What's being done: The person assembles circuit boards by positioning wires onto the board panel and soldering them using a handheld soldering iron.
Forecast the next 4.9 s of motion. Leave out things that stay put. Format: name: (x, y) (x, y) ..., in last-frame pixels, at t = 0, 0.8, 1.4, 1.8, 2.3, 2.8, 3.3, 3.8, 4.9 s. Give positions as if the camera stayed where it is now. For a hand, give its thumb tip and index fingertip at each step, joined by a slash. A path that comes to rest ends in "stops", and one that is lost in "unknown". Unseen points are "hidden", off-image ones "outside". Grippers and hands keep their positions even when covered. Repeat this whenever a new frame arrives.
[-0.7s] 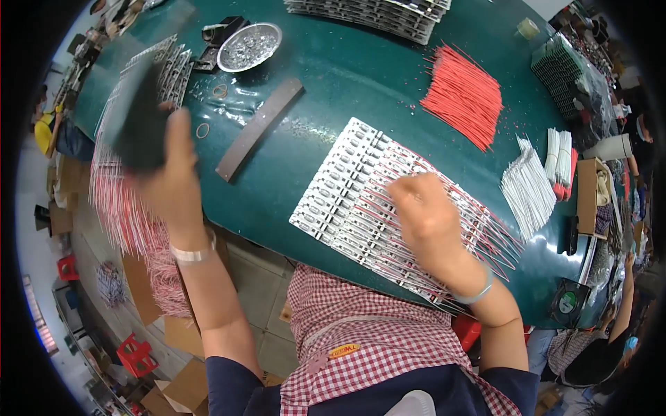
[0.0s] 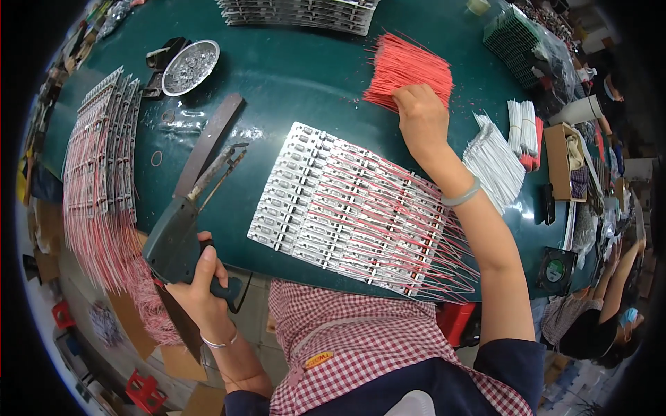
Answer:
dark green soldering gun: (177, 234) (187, 256) (220, 289) (258, 294) (273, 292) (265, 298) (273, 291) (257, 301) (263, 306)
small bunch of red wires: (404, 89) (388, 72) (337, 197) (318, 219) (316, 220) (315, 220) (315, 219) (317, 220) (313, 229)
left hand: (208, 246)/(187, 225) (221, 269)/(198, 244) (249, 307)/(226, 279) (281, 309)/(263, 291) (289, 301)/(279, 295) (286, 306)/(271, 294) (288, 300)/(279, 293) (282, 312)/(264, 295) (282, 311)/(270, 301)
right hand: (399, 102)/(394, 97) (395, 87)/(390, 80) (352, 197)/(338, 190) (336, 228)/(322, 218) (335, 234)/(323, 217) (333, 234)/(323, 216) (334, 234)/(324, 216) (332, 233)/(324, 217) (332, 242)/(321, 226)

